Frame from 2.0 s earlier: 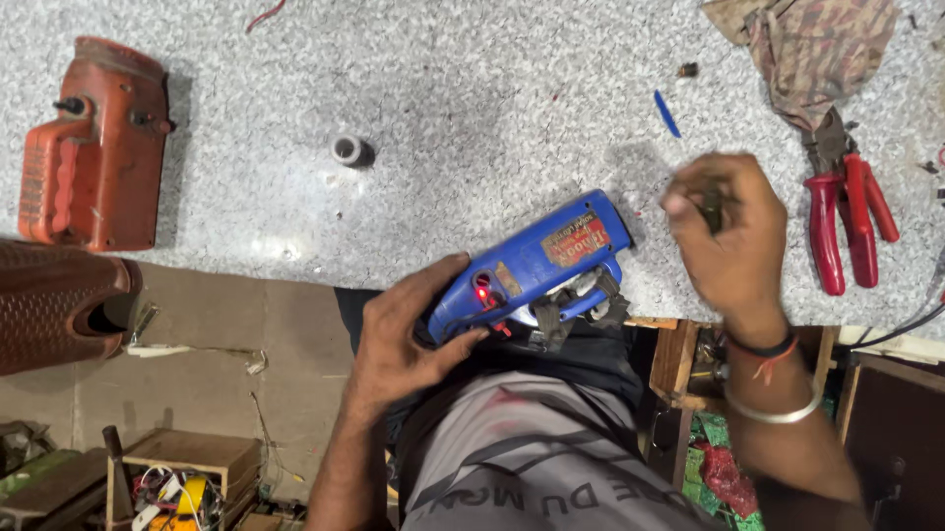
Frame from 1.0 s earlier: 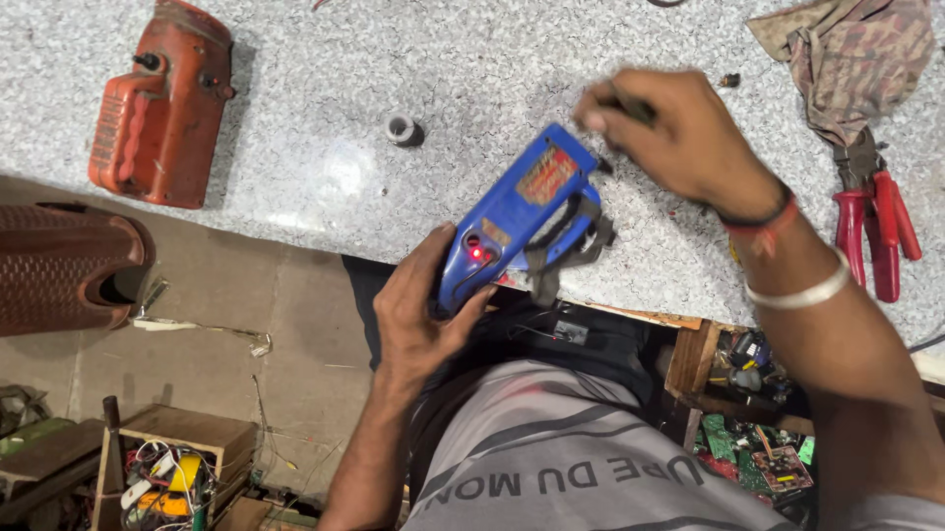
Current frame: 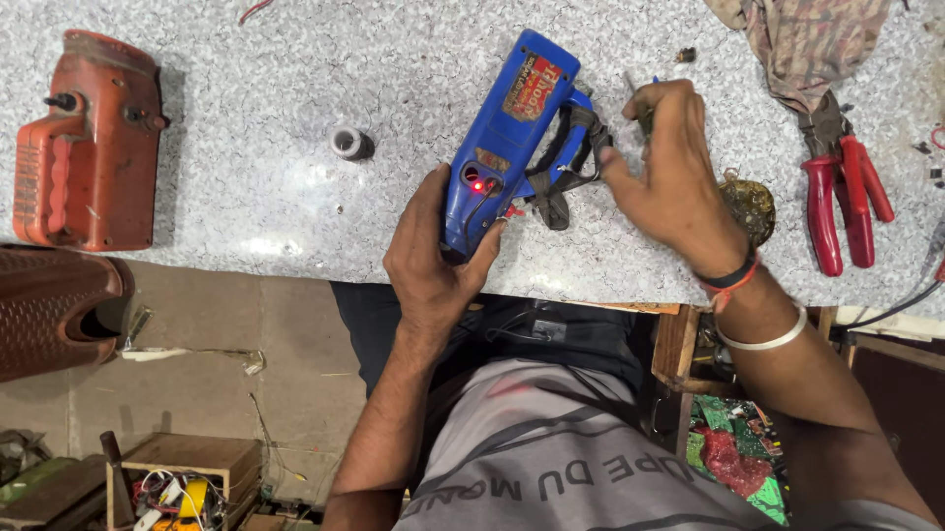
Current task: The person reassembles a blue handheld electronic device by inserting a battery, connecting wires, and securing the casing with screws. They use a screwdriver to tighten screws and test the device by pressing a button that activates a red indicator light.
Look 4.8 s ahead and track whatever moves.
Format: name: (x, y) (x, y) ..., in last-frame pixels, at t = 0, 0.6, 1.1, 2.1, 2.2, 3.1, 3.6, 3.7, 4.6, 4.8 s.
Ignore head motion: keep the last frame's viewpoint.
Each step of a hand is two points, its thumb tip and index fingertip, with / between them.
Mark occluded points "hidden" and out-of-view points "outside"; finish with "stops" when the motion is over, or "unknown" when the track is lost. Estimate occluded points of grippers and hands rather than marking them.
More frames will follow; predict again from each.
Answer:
translucent olive screwdriver: (645, 115) (575, 176) (575, 152) (570, 155) (594, 133) (634, 139) (619, 144) (616, 148) (617, 167) (618, 168)
right hand: (611, 148)/(620, 114) (589, 192)/(563, 162) (563, 170)/(565, 150) (571, 176)/(601, 155) (601, 155)/(629, 138) (617, 146)/(664, 75) (595, 153)/(640, 82) (585, 162)/(627, 91) (588, 191)/(601, 102) (583, 184)/(615, 102)

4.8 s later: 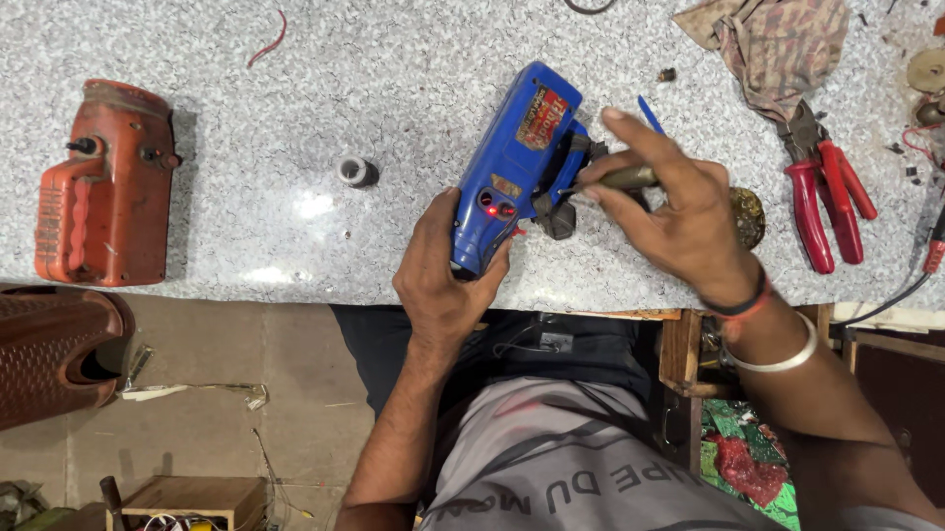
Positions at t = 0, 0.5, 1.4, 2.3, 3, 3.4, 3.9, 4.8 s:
translucent olive screwdriver: (614, 180) (611, 190) (664, 186) (657, 197) (622, 196) (603, 193) (621, 184) (606, 182)
left hand: (508, 242)/(451, 190) (507, 242)/(452, 189) (502, 234)/(476, 180) (500, 225)/(474, 169) (504, 234)/(482, 165) (505, 248)/(482, 156) (512, 252)/(476, 162) (509, 247)/(476, 163)
right hand: (582, 197)/(608, 119) (593, 203)/(618, 142) (629, 210)/(663, 137) (615, 209)/(648, 131) (648, 217)/(635, 196) (651, 197)/(643, 186) (615, 195)/(629, 182) (632, 203)/(627, 178)

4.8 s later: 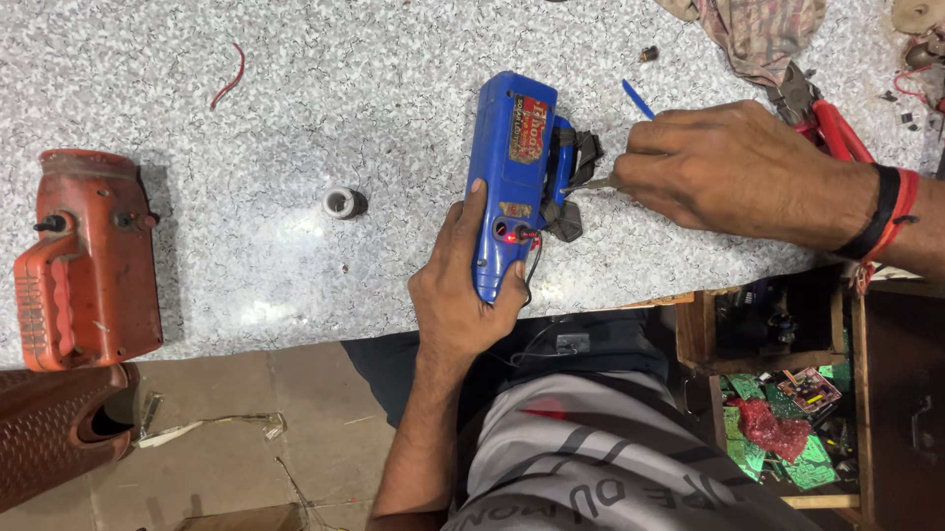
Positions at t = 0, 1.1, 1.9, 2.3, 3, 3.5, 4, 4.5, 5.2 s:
translucent olive screwdriver: (607, 183) (602, 177) (600, 187) (609, 184) (590, 189) stops
right hand: (637, 201)/(628, 176) (615, 185)/(638, 180) (616, 194)/(629, 177) (609, 196)/(622, 183) (625, 197)/(628, 176) (631, 195)/(635, 179) (631, 197)/(639, 182) (624, 204)/(624, 184) (608, 193)/(621, 183)

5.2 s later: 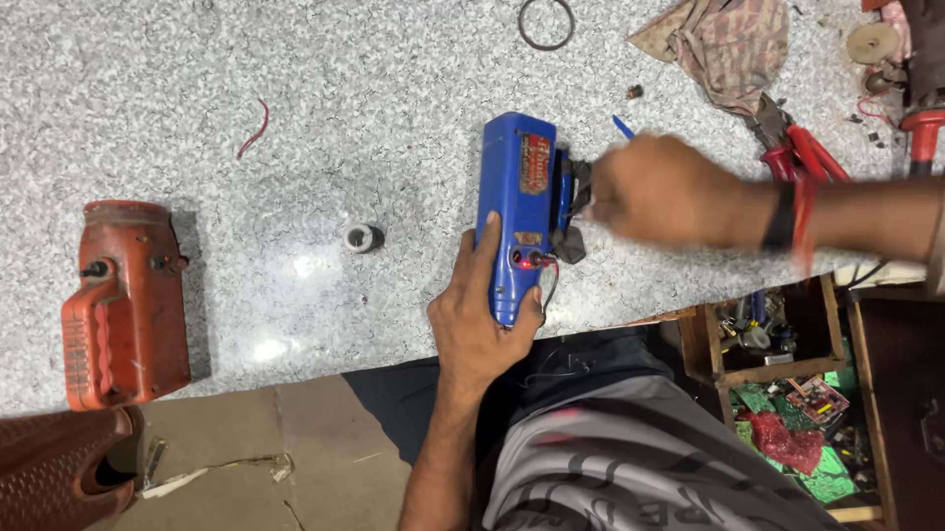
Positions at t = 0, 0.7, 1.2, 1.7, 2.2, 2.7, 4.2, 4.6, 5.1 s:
translucent olive screwdriver: (591, 209) (608, 207) (604, 204) (628, 199) (537, 275) (505, 282) (519, 294) stops
left hand: (531, 292)/(485, 218) (531, 288)/(483, 214) (529, 291)/(480, 218) (532, 303)/(477, 223) stops
right hand: (609, 218)/(620, 208) (611, 216)/(614, 198) (589, 214)/(615, 209) (616, 216)/(627, 144) (536, 284)/(519, 230) (509, 304)/(479, 255) (513, 320)/(467, 257) (515, 323)/(474, 260) (512, 318)/(484, 259)

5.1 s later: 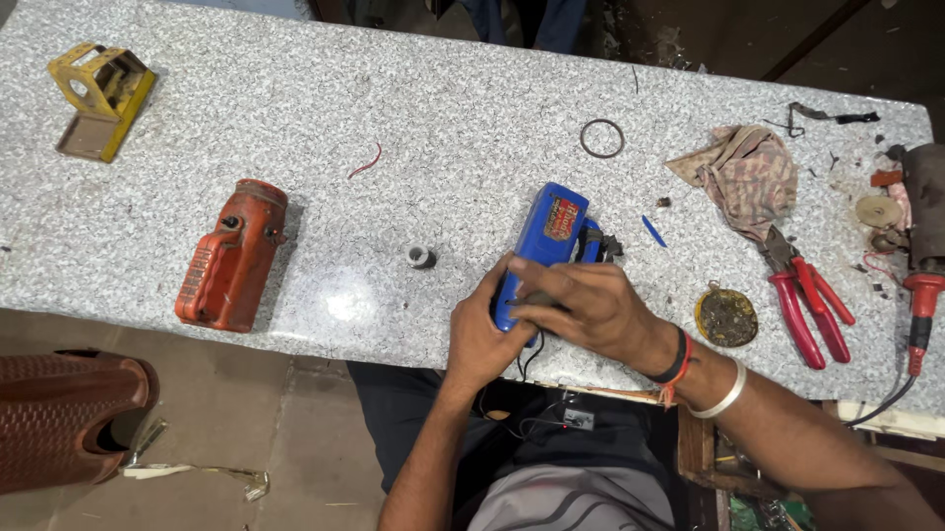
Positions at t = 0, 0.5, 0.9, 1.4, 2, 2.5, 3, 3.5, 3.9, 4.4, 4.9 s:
translucent olive screwdriver: (536, 298) (537, 299) (539, 291) (542, 290) (543, 290) (527, 293) (530, 284) (531, 299) (535, 305) (538, 297) (630, 322)
right hand: (523, 320)/(513, 257) (523, 320)/(508, 264) (527, 315)/(512, 255) (528, 318)/(513, 253) (524, 315)/(514, 247) (521, 318)/(504, 254) (520, 308)/(515, 245) (529, 317)/(507, 269) (522, 316)/(505, 259) (531, 310)/(539, 265) (610, 333)/(636, 311)

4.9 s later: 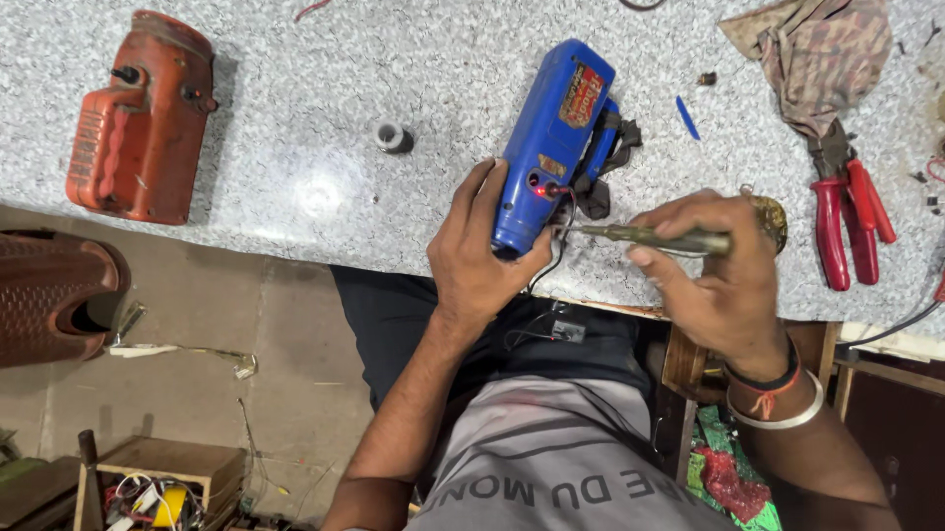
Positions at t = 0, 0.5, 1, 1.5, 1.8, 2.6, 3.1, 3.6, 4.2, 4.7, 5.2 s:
blue handheld torch with red sticker: (554, 145) (546, 137) (544, 139) (537, 153) (536, 150) (542, 150) (540, 152) (539, 155) (541, 157) (542, 162) (545, 163)
translucent olive screwdriver: (657, 237) (586, 221) (571, 200) (663, 184) (662, 189) (563, 221) (550, 242) (555, 246) (554, 230) (562, 241) (565, 244)
left hand: (549, 233)/(498, 161) (535, 225)/(481, 160) (527, 232)/(497, 172) (514, 241)/(485, 207) (517, 242)/(488, 212) (527, 240)/(488, 214) (528, 246)/(492, 210) (526, 247)/(492, 213) (527, 247)/(490, 215) (525, 247)/(491, 217) (533, 249)/(495, 219)
right hand: (628, 250)/(669, 224) (569, 234)/(594, 204) (555, 220)/(566, 160) (637, 188)/(697, 129) (641, 192)/(702, 119) (540, 239)/(528, 160) (533, 246)/(507, 170) (536, 264)/(507, 188) (539, 264)/(514, 192) (541, 264)/(521, 201) (545, 270)/(533, 207)

